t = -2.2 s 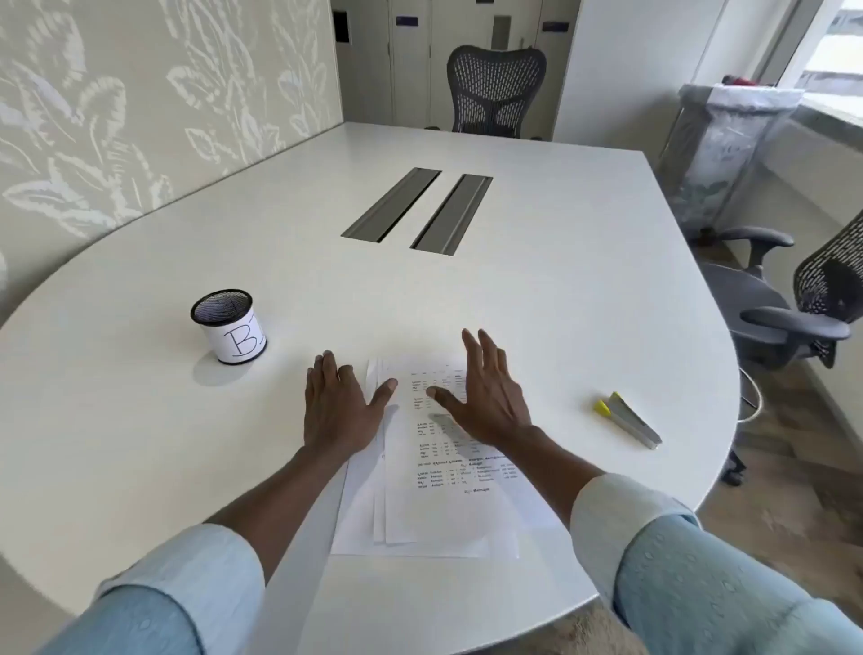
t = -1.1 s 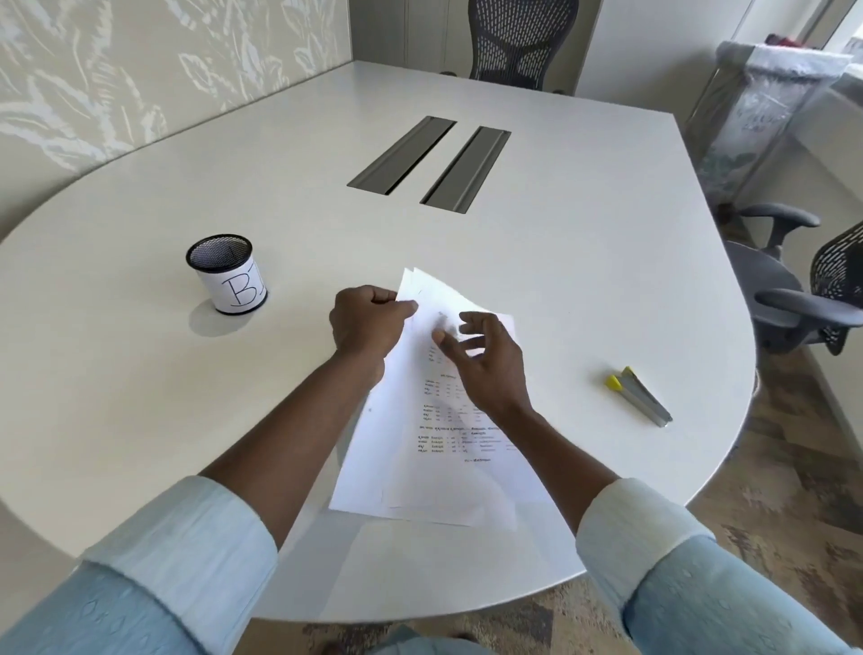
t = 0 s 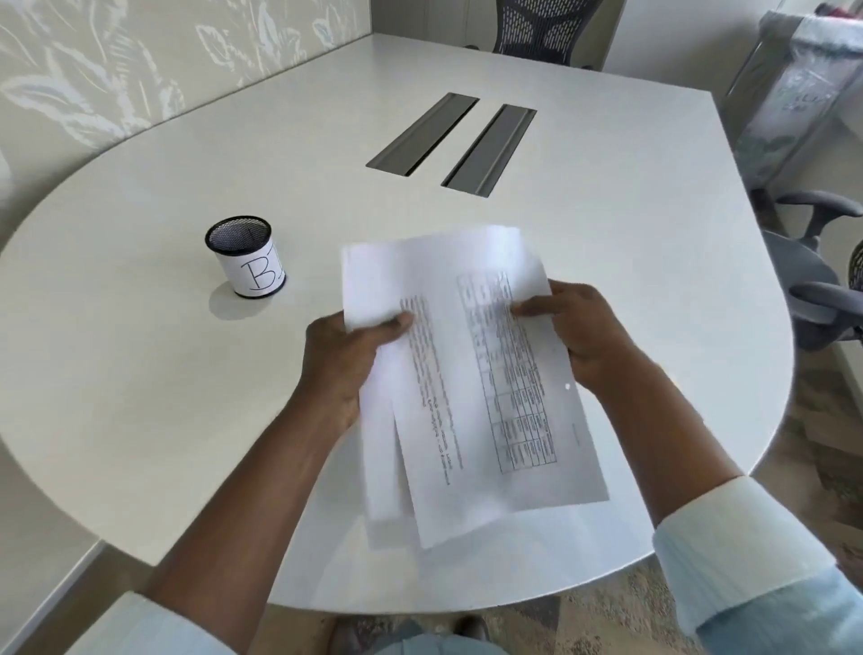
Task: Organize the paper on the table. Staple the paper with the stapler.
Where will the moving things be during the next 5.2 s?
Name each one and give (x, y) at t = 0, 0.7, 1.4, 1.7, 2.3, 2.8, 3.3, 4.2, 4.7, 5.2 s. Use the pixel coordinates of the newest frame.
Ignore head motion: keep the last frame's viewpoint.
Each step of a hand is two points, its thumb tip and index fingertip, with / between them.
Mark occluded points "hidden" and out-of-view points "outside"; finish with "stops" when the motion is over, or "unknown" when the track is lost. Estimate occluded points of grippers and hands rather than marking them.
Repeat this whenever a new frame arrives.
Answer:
stack of printed white papers: (465, 378) (465, 443) (469, 442) (476, 433) (479, 433) (481, 433) (480, 435) (522, 415) (520, 416) (515, 419)
grey and yellow stapler: (669, 394) (669, 394) (669, 394) (669, 394) (653, 378) (543, 325) (469, 353) (444, 374) (442, 381) (440, 380)
left hand: (413, 323)/(400, 314) (397, 375)/(342, 341) (445, 334)/(414, 339) (418, 342)/(404, 351) (415, 348)/(407, 355) (410, 346)/(406, 354) (410, 347)/(407, 368) (402, 363)/(391, 398) stops
right hand: (514, 320)/(505, 308) (490, 374)/(499, 357) (478, 365)/(480, 343) (537, 350)/(543, 338) (653, 384)/(661, 361) (542, 325)/(544, 324) (467, 347)/(467, 343) (428, 371)/(435, 361) stops

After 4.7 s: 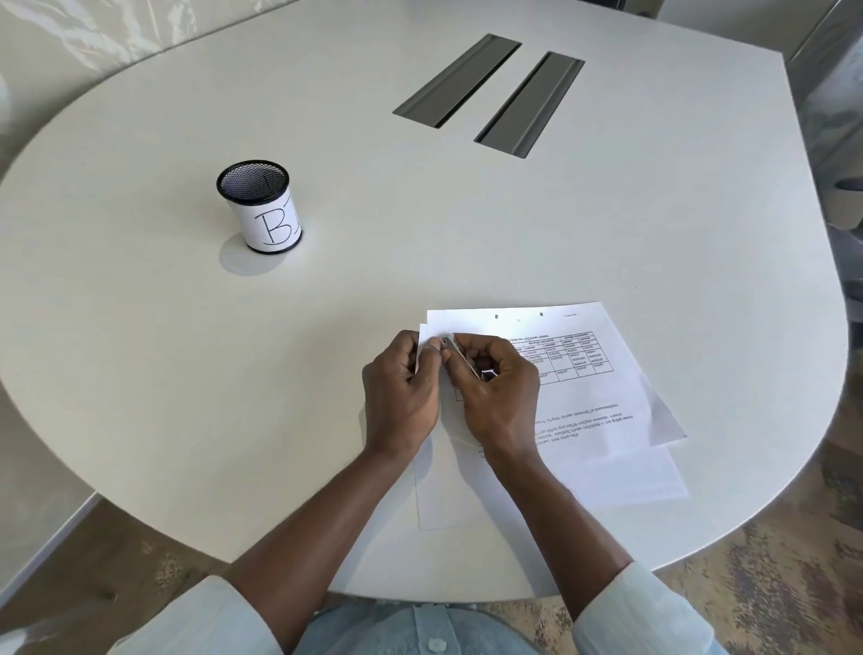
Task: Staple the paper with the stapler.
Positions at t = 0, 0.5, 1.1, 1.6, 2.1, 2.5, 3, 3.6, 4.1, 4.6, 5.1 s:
stack of printed white papers: (550, 408) (545, 411) (545, 402) (545, 403) (547, 403) (547, 399) (546, 395) (549, 400) (546, 403) (544, 401) (560, 379)
grey and yellow stapler: (468, 362) (465, 361) (462, 360) (462, 360) (463, 359) (466, 350) (453, 351) (452, 354) (454, 354) (457, 352) (463, 376)
left hand: (425, 344)/(413, 377) (425, 344)/(417, 375) (420, 346)/(417, 377) (419, 344)/(420, 372) (424, 342)/(424, 367) (422, 344)/(420, 373) (420, 341)/(416, 377) (418, 345)/(423, 368) (422, 344)/(423, 373) (424, 347)/(428, 361) (426, 362)/(426, 373)

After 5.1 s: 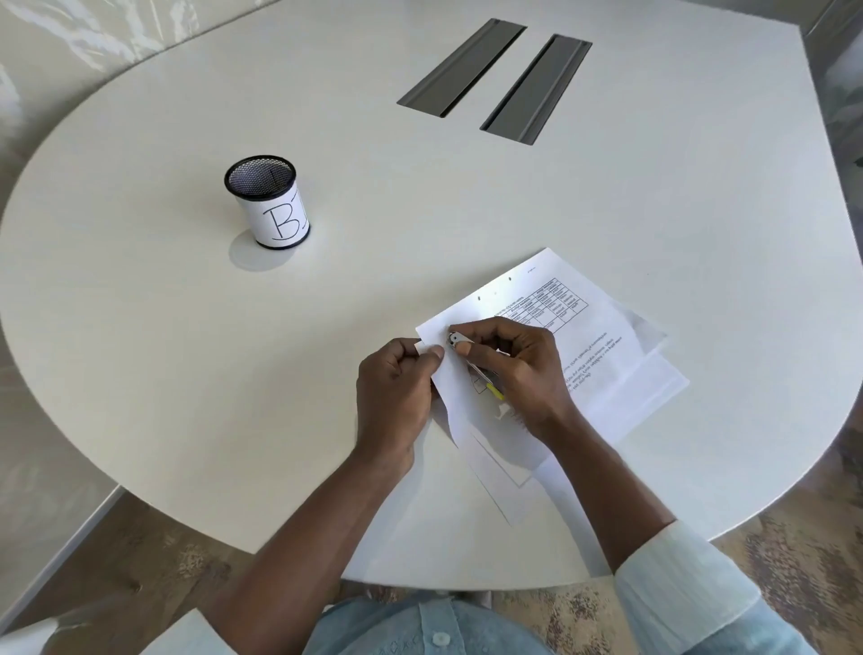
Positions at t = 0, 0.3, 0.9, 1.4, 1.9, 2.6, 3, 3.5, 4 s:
stack of printed white papers: (573, 367) (565, 345) (555, 353) (536, 333) (535, 334) (537, 334) (537, 335) (534, 335) (520, 319)
grey and yellow stapler: (476, 366) (473, 360) (473, 370) (462, 360) (470, 368) (482, 371) (479, 370) (477, 377) (479, 384)
left hand: (437, 353)/(438, 363) (424, 357)/(424, 376) (432, 364)/(432, 373) (436, 359)/(439, 370) (439, 363)/(439, 367) (442, 369)/(444, 375) (438, 369)/(440, 371) (439, 367)/(438, 378) (440, 377)/(448, 386)
right hand: (463, 346)/(459, 336) (460, 355)/(463, 343) (462, 365)/(468, 360) (458, 360)/(461, 351) (467, 369)/(464, 357) (470, 368)/(470, 353) (466, 367)/(467, 354) (477, 364)/(475, 359) (471, 367)/(464, 359)

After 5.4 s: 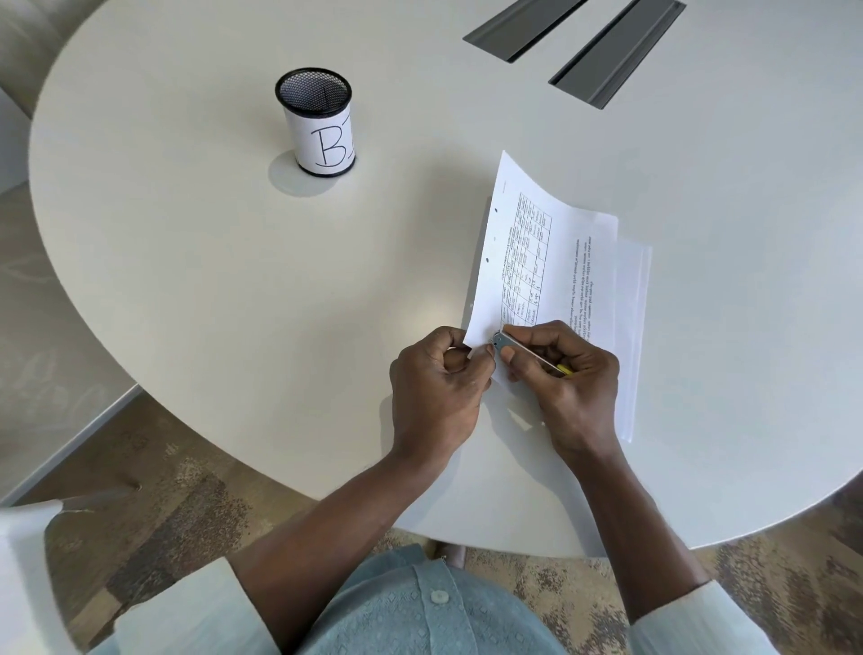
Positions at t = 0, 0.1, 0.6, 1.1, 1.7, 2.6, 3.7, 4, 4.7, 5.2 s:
left hand: (478, 350)/(477, 365) (477, 350)/(479, 363) (479, 347)/(479, 359) (475, 345)/(478, 353) (473, 347)/(469, 355) (477, 346)/(469, 356) (474, 344)/(467, 355) (473, 346)/(469, 357) (470, 346)/(460, 365) (476, 344)/(459, 367)

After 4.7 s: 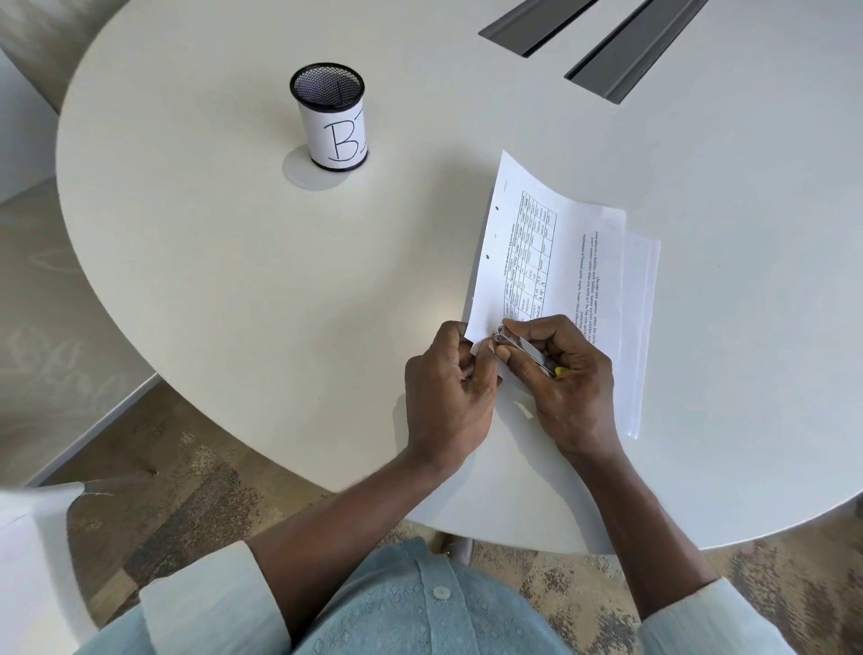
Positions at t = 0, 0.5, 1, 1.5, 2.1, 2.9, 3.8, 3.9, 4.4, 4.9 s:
stack of printed white papers: (569, 293) (569, 296) (573, 293) (574, 293) (572, 295) (573, 292) (571, 293) (570, 293) (572, 291) (588, 302)
right hand: (505, 348)/(511, 333) (509, 347)/(514, 329) (513, 348)/(519, 332) (515, 355)/(514, 337) (510, 351)/(509, 331) (512, 342)/(516, 325) (512, 352)/(512, 326) (510, 352)/(511, 324) (507, 346)/(507, 323) (524, 333)/(528, 322)

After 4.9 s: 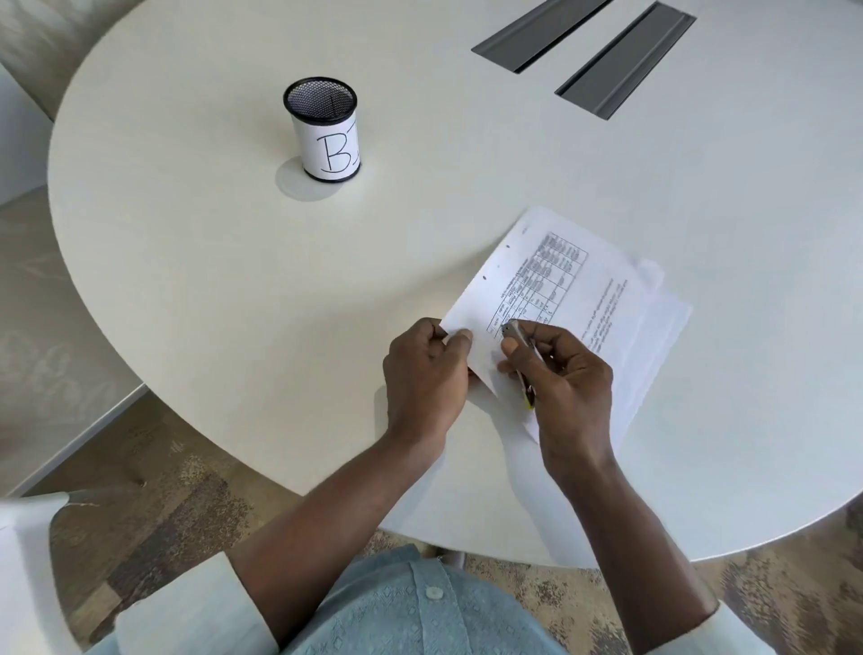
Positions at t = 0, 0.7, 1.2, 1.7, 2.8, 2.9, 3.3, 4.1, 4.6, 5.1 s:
stack of printed white papers: (573, 313) (533, 459) (534, 456) (540, 449) (541, 450) (541, 450) (547, 455) (544, 452) (550, 405) (603, 390)
grey and yellow stapler: (522, 359) (539, 330) (519, 332) (523, 329) (523, 334) (521, 334) (521, 338) (535, 318) (524, 335) (521, 360)
left hand: (463, 338)/(458, 354) (480, 317)/(469, 331) (477, 315)/(451, 335) (474, 311)/(445, 340) (473, 312)/(448, 342) (473, 314)/(447, 341) (473, 319)/(449, 344) (470, 315)/(447, 341) (452, 319)/(434, 361) (466, 336)/(460, 366)
right hand: (511, 344)/(515, 334) (521, 333)/(529, 316) (514, 335)/(514, 323) (500, 335)/(506, 317) (500, 340)/(502, 321) (497, 342)/(499, 322) (499, 349)/(496, 325) (523, 325)/(523, 303) (535, 310)/(524, 309) (505, 345)/(510, 347)

